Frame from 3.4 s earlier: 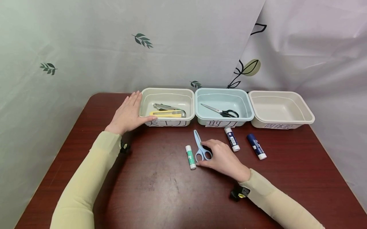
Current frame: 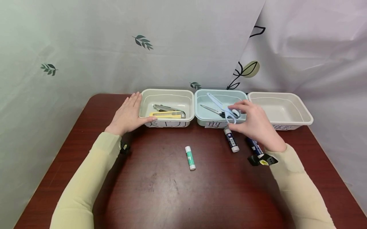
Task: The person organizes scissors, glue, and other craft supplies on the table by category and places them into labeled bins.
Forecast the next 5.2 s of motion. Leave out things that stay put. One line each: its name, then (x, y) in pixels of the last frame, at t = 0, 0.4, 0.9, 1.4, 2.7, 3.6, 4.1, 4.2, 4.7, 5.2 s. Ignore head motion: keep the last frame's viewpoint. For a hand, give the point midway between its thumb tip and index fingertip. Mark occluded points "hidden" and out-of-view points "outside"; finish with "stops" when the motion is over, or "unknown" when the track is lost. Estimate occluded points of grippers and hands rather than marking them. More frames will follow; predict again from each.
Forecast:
light blue scissors: (223, 107) (228, 96) (222, 98) (219, 108) (220, 111) stops
right hand: (228, 116) (231, 104) (224, 102) (223, 111) (217, 101) (196, 126) (187, 146) (186, 148) (185, 158) (185, 160)

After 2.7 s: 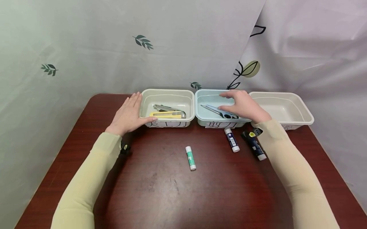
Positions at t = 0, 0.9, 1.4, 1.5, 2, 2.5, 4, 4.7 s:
green glue stick: (190, 158) (190, 158) (190, 158) (190, 158) (190, 158) (190, 158) (201, 145) (216, 131)
right hand: (218, 101) (196, 126) (187, 146) (187, 148) (185, 158) (185, 160) (196, 146) (212, 131)

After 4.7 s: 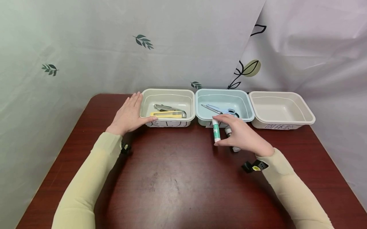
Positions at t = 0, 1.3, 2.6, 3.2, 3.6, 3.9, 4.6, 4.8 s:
green glue stick: (216, 131) (265, 107) (262, 113) stops
right hand: (212, 131) (262, 106) (271, 100) (270, 97) (266, 96) (262, 97) (247, 108) (245, 112)

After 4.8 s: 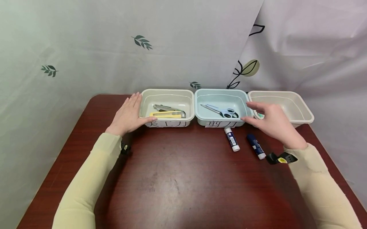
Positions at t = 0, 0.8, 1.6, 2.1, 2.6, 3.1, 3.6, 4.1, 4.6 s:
navy glue stick with white cap: (232, 139) (232, 139) (232, 139) (232, 139) (232, 139) (232, 139) (233, 139) (236, 137) (239, 135)
right hand: (244, 111) (235, 131) (230, 136) (229, 136) (229, 136) (230, 136) (231, 136) (234, 135) (237, 132)

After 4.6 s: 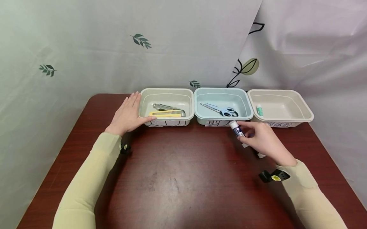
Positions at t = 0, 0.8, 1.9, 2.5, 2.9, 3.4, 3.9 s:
navy glue stick with white cap: (239, 134) (253, 125) (277, 104) (268, 112) stops
right hand: (237, 131) (252, 122) (276, 98) stops

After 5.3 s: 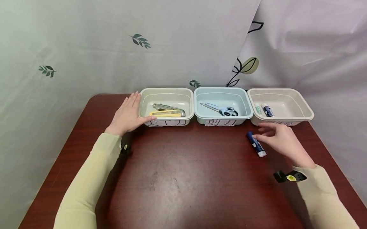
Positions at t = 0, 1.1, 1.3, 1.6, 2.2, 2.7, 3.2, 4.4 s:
navy glue stick with blue cap: (256, 144) (255, 144) (255, 144) (255, 144) (259, 138) (268, 125) (282, 109) (283, 107)
right hand: (255, 131) (250, 140) (251, 139) (251, 138) (254, 132) (265, 119) (279, 103) (282, 101)

